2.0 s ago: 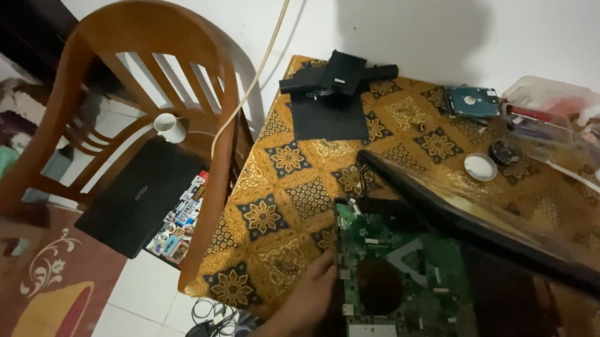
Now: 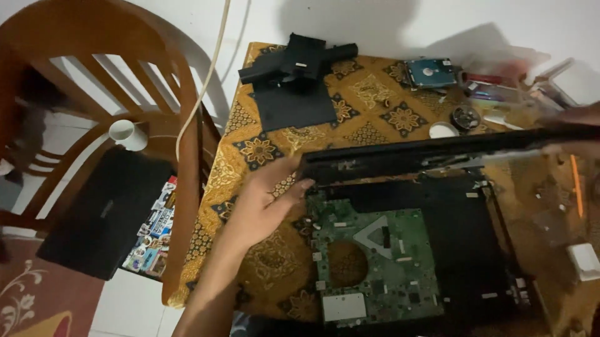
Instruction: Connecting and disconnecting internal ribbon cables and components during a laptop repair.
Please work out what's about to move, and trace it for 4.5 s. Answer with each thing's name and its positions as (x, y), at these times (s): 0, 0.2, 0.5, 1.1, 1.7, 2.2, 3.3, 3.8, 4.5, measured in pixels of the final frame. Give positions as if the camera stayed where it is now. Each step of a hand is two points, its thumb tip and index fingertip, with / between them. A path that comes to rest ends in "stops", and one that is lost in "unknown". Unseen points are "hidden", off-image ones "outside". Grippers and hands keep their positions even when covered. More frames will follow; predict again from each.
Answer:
opened-up black laptop with sticker-covered lid: (422, 220) (423, 212) (417, 198) (399, 187) (390, 179) (378, 175) (382, 186) stops
left hand: (306, 179)/(317, 167) (308, 178)/(303, 178) (305, 170)/(314, 159) (303, 161)/(312, 143) (304, 150)/(312, 128) (303, 150)/(310, 128) (300, 157)/(310, 138) stops

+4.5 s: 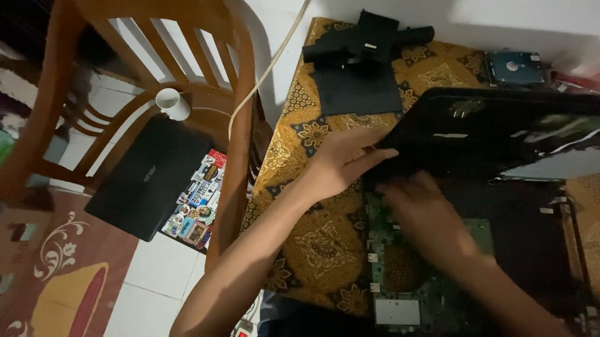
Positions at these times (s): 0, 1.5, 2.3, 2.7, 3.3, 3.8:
opened-up black laptop with sticker-covered lid: (487, 192) (492, 195) (487, 189) (490, 193) (487, 221) (498, 230)
left hand: (387, 149)/(403, 131) (389, 152)/(402, 132) (389, 149)/(401, 129) (391, 153)/(404, 131) (406, 173)/(421, 150) (416, 183)/(432, 160)
right hand: (397, 197)/(386, 193) (399, 212)/(382, 201) (382, 201)/(378, 196) (390, 198)/(382, 192) (393, 211)/(377, 183) (394, 216)/(374, 192)

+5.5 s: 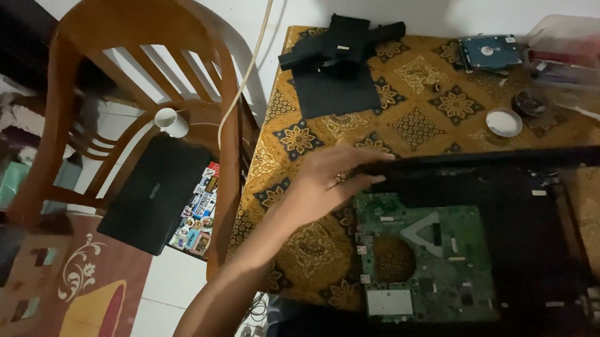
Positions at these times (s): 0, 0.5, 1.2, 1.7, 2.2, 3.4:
opened-up black laptop with sticker-covered lid: (469, 225) (479, 232) (507, 245) (544, 251) (520, 272) (476, 270)
left hand: (378, 174)/(390, 154) (369, 178)/(380, 160) (370, 184)/(379, 169) (360, 208)/(376, 189) (368, 266)/(381, 234) (361, 264)/(381, 241)

